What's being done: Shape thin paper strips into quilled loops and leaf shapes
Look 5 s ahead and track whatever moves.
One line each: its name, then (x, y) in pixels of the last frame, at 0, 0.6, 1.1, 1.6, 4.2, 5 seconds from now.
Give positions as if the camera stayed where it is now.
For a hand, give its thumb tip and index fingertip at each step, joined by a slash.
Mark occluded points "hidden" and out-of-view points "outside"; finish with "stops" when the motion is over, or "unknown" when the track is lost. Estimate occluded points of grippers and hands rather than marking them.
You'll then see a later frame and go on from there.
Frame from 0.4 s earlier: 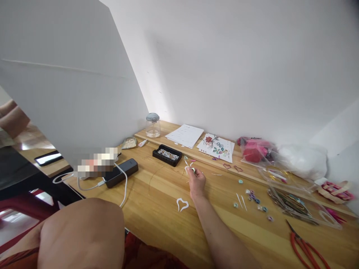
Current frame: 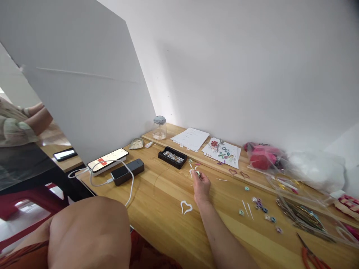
curved white and pale green paper strip: (195, 172) (194, 171) (196, 177) (201, 187) (204, 177) (202, 177)
right hand: (193, 170)/(193, 175) (193, 171)/(195, 178) (194, 177)/(196, 181) (199, 186)/(202, 191) (202, 176)/(203, 178) (201, 175)/(203, 179)

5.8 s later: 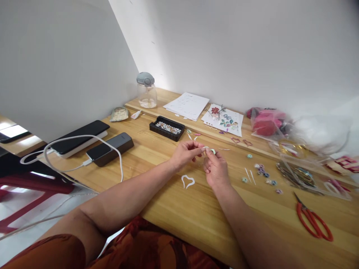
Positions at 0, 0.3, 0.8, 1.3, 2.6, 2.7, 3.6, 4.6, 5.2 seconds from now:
curved white and pale green paper strip: (208, 149) (208, 149) (205, 145) (202, 145) (201, 144) (201, 145) (205, 148) (207, 153) (201, 147)
left hand: (208, 149)/(204, 148) (207, 147)/(202, 150) (202, 143)/(199, 145) (199, 142)/(196, 143) (198, 140)/(194, 142) (197, 142)/(194, 143) (203, 144)/(198, 147) (205, 149)/(200, 151) (197, 145)/(195, 145)
right hand: (207, 148)/(210, 153) (206, 148)/(209, 153) (203, 149)/(204, 154) (197, 153)/(198, 157) (197, 154)/(198, 158) (198, 154)/(199, 158) (200, 152)/(203, 154) (205, 149)/(207, 150) (197, 155)/(199, 158)

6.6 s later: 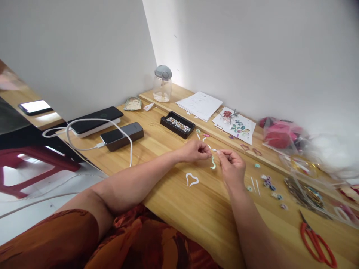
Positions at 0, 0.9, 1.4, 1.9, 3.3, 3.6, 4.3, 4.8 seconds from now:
curved white and pale green paper strip: (213, 158) (210, 149) (216, 153) (211, 146) (212, 151) (216, 158) (211, 147) (217, 156)
left hand: (212, 158)/(209, 157) (207, 149)/(206, 150) (215, 149)/(210, 151) (208, 142)/(205, 143) (209, 148)/(207, 149) (215, 157)/(211, 157) (207, 144)/(205, 144) (215, 153)/(212, 154)
right hand: (218, 151)/(218, 153) (209, 154)/(210, 157) (213, 152)/(215, 153) (204, 155)/(205, 158) (212, 153)/(212, 155) (219, 151)/(218, 153) (205, 154)/(205, 157) (218, 151)/(218, 153)

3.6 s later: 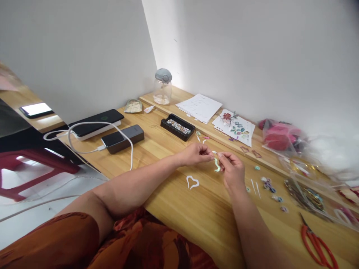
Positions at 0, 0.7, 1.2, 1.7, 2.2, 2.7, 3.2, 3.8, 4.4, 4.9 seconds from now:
curved white and pale green paper strip: (216, 160) (211, 150) (217, 159) (211, 148) (215, 159) (213, 149) (214, 159) (211, 148) (217, 160) (211, 149)
left hand: (215, 159)/(212, 159) (207, 146)/(205, 147) (216, 156)/(212, 156) (208, 143)/(204, 145) (213, 158)/(211, 158) (211, 144)/(206, 147) (212, 157)/(210, 158) (208, 144)/(203, 145) (217, 158)/(212, 157) (208, 146)/(205, 146)
right hand: (219, 153)/(219, 155) (206, 157)/(205, 159) (218, 153)/(218, 156) (205, 156)/(205, 158) (219, 153)/(219, 156) (207, 156)/(208, 158) (217, 154)/(218, 157) (205, 157)/(204, 160) (218, 153)/(218, 155) (206, 157)/(206, 161)

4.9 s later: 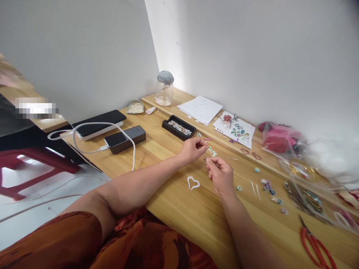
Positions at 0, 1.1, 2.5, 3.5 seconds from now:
right hand: (206, 158)/(206, 162) (208, 158)/(208, 162) (212, 158)/(212, 162) (213, 156)/(216, 152)

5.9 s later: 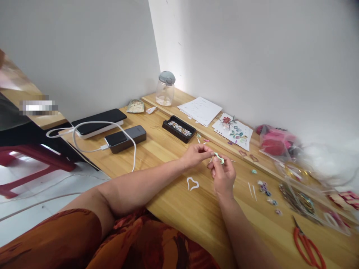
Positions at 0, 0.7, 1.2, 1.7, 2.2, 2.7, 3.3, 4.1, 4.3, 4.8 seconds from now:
left hand: (217, 153)/(213, 155) (215, 150)/(214, 156) (216, 152)/(214, 156) (216, 156)/(211, 157) (215, 148)/(213, 156) (213, 146)/(211, 155) (216, 156)/(211, 157) stops

